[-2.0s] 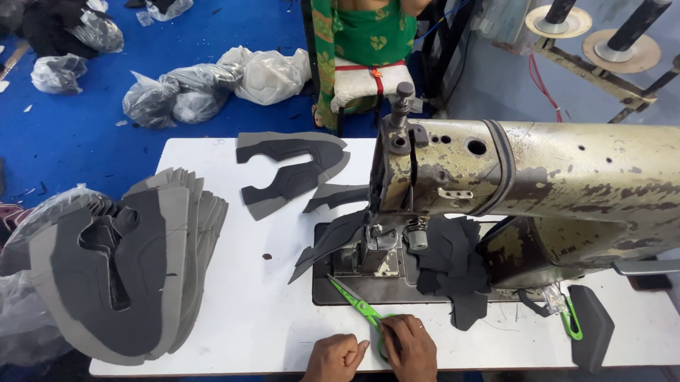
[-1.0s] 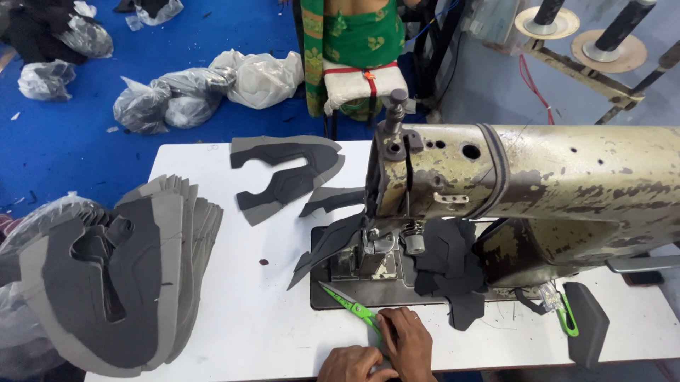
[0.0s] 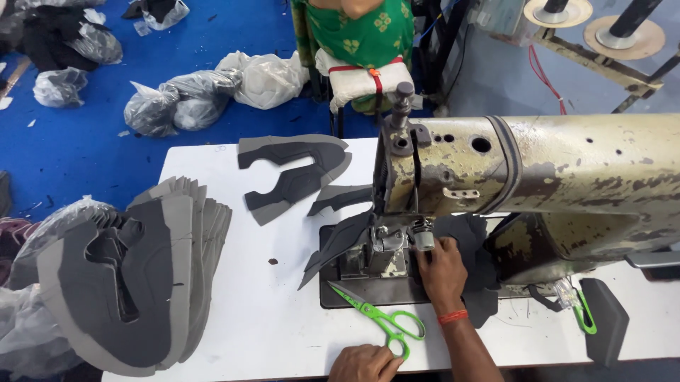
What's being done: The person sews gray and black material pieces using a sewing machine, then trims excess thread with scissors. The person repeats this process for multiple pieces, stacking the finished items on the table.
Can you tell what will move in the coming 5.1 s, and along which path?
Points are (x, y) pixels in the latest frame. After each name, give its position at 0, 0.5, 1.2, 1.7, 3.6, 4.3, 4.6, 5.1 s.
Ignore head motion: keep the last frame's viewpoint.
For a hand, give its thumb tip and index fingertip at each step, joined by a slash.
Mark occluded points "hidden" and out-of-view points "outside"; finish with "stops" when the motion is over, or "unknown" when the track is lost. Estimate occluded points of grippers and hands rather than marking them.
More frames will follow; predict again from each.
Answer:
small black angled fabric strip: hidden hidden (383, 324) (378, 322) (366, 335) (376, 332) (376, 332) (366, 325)
left hand: (398, 361)/(385, 362) (399, 363)/(385, 365) (389, 372)/(378, 367) (400, 377)/(376, 375) (374, 356)/(371, 353) (380, 333)/(384, 338) (381, 332)/(380, 340) (375, 339)/(373, 332)
right hand: (420, 246)/(428, 235) (420, 253)/(428, 249) (395, 347)/(402, 352) (388, 348)/(400, 354) (379, 355)/(385, 356) (467, 280)/(492, 252) (460, 255)/(492, 233) (389, 327)/(401, 303)

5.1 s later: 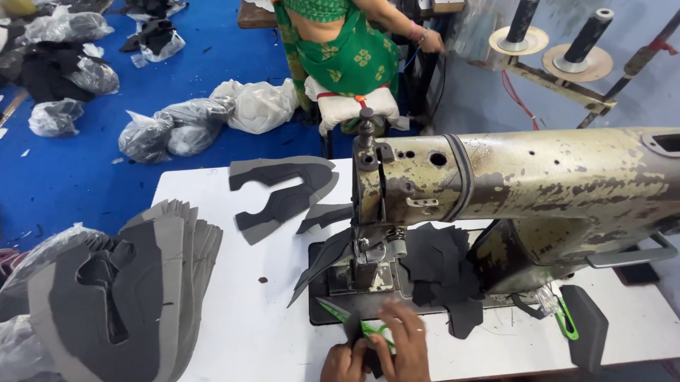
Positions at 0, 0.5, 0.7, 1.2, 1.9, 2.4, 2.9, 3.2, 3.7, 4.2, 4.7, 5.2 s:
small black angled fabric strip: (357, 335) (355, 334) (356, 334) (344, 333) (345, 332) (346, 324) (343, 324) (352, 313) (352, 312) (352, 309) (353, 310) (342, 334)
gray and black shoe upper: (106, 313) (106, 313) (106, 313) (106, 313) (106, 313) (106, 313) (106, 313) (106, 313) (112, 309) (117, 303) (113, 308) (94, 334)
left hand: (366, 350)/(364, 342) (367, 352)/(365, 349) (369, 345)/(362, 370) (366, 345)/(363, 360) (364, 342)/(358, 363) (354, 338)/(355, 356) (342, 323)/(351, 331) (341, 336)/(343, 340) (128, 295)/(88, 306) (116, 304)/(72, 332) (117, 309)/(23, 339) (63, 351)/(55, 352)
right hand: (375, 332)/(386, 308) (368, 342)/(366, 339) (370, 342)/(368, 340) (371, 343)/(370, 341) (373, 338)/(371, 337) (370, 341)/(368, 328) (363, 342)/(363, 329) (373, 330)/(374, 317) (372, 327)/(373, 316) (373, 327)/(374, 314) (374, 327)/(375, 315) (379, 361)/(364, 347)

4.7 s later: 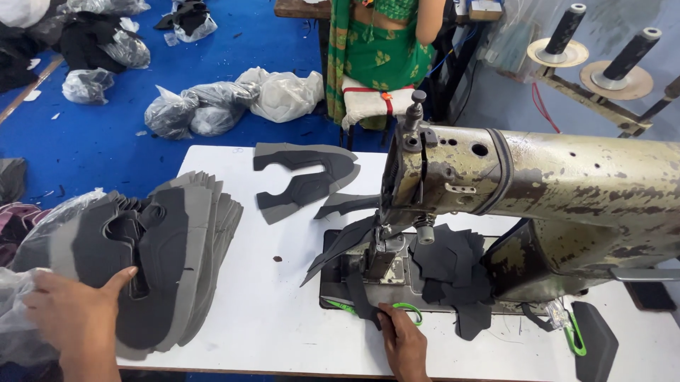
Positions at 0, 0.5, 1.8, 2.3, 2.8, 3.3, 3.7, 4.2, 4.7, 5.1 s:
small black angled fabric strip: (361, 298) (349, 321) hidden hidden hidden hidden (402, 327) (381, 309) stops
gray and black shoe upper: (130, 271) (110, 293) (337, 334) (357, 332) (377, 331) (374, 322) (369, 316) (368, 310) (371, 306) (368, 312)
gray and black shoe upper: hidden (146, 299) (350, 306) (144, 246) (133, 247) stops
left hand: (134, 272)/(43, 290) (80, 306)/(72, 306) (271, 357)/(272, 338) (123, 255)/(72, 248) (314, 356)/(316, 327) (352, 343)/(353, 319) (342, 320)/(350, 303) (337, 316)/(354, 316) (355, 325)/(359, 304) (349, 329)/(356, 304)
right hand: (381, 317)/(383, 305) (383, 351)/(369, 336) (388, 350)/(379, 343) unknown

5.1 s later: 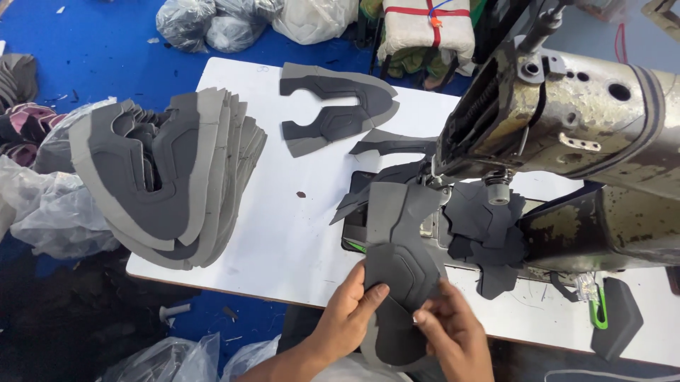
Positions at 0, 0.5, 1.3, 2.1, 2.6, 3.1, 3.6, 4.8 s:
small black angled fabric strip: (422, 265) (434, 272) (414, 225) (417, 224) (419, 226) (419, 223) (426, 251) (442, 271)
gray and black shoe upper: (404, 271) (410, 266) (442, 261) (448, 260) (446, 256) (445, 256) (403, 259) (420, 270)
left hand: (386, 287)/(393, 261) (404, 315)/(404, 307) (402, 272)/(399, 267) (407, 272)/(399, 272) (408, 270)/(405, 263) (410, 272)/(406, 265) (409, 295)/(407, 282) (412, 272)/(411, 265)
right hand: (426, 312)/(445, 281) (415, 319)/(430, 284) (454, 308)/(457, 294) (458, 306)/(462, 289) (458, 305)/(464, 289) (458, 304)/(464, 289) (440, 309)/(451, 268) (431, 321)/(440, 300)

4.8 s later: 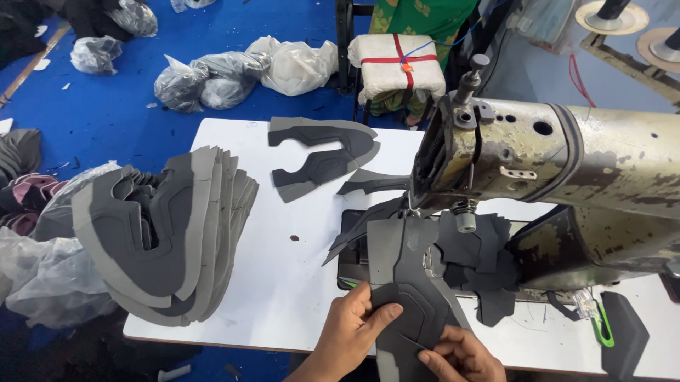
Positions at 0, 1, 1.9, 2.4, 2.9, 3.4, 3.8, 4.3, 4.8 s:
small black angled fabric strip: (430, 302) (431, 311) (433, 281) (438, 254) (435, 238) (433, 231) (427, 229) (417, 232) (411, 226)
gray and black shoe upper: (409, 302) (414, 310) (415, 291) (418, 267) (418, 255) (418, 253) (414, 245) (392, 246) (383, 244)
left hand: (397, 307)/(396, 300) (396, 301)/(376, 307) (399, 262)/(394, 243) (403, 234)/(391, 217) (398, 253)/(387, 213) (394, 245)/(384, 212) (395, 228)/(385, 200) (395, 214)/(416, 205) (395, 235)/(396, 203)
right hand: (427, 354)/(434, 331) (422, 359)/(442, 329) (423, 335)/(451, 294) (428, 297)/(454, 259) (426, 280)/(449, 246) (425, 260)/(438, 238) (425, 246)/(432, 258) (406, 245)/(419, 218) (406, 240)/(421, 217)

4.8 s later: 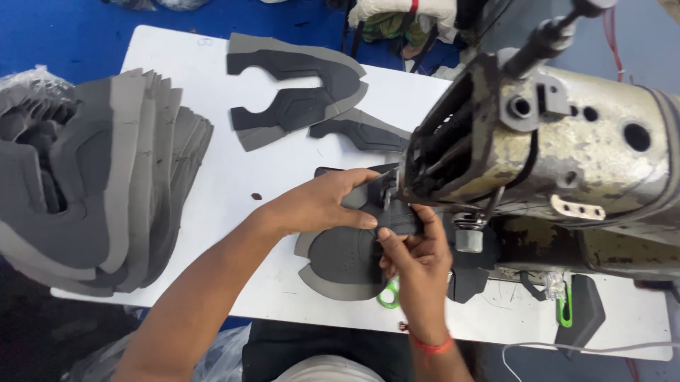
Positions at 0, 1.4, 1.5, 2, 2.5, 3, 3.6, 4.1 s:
green-handled scissors: (388, 293) (388, 293) (388, 293) (388, 293) (388, 293) (388, 293) (388, 293) (362, 277)
small black angled fabric strip: (397, 215) (379, 185) (379, 186) (382, 177) (381, 174) (383, 158) (373, 152) (375, 169)
gray and black shoe upper: (361, 233) (373, 224) (373, 226) (387, 233) (387, 225) (393, 215) stops
gray and black shoe upper with stitched overlay: (359, 138) (359, 138) (359, 138) (359, 138) (359, 138) (359, 138) (359, 138) (314, 139)
left hand: (377, 228)/(383, 182) (376, 206)/(393, 162) (377, 209)/(393, 162) (379, 202)/(402, 156) (374, 200)/(380, 174) (373, 215)/(365, 179) (373, 208)/(355, 170) (304, 163)/(313, 154)
right hand: (389, 233)/(411, 203) (416, 268)/(351, 289) (406, 261)/(357, 277) (376, 261)/(364, 265) (417, 267)/(420, 250) (407, 257)/(423, 235) (420, 236)/(425, 229) (392, 295)/(396, 280)

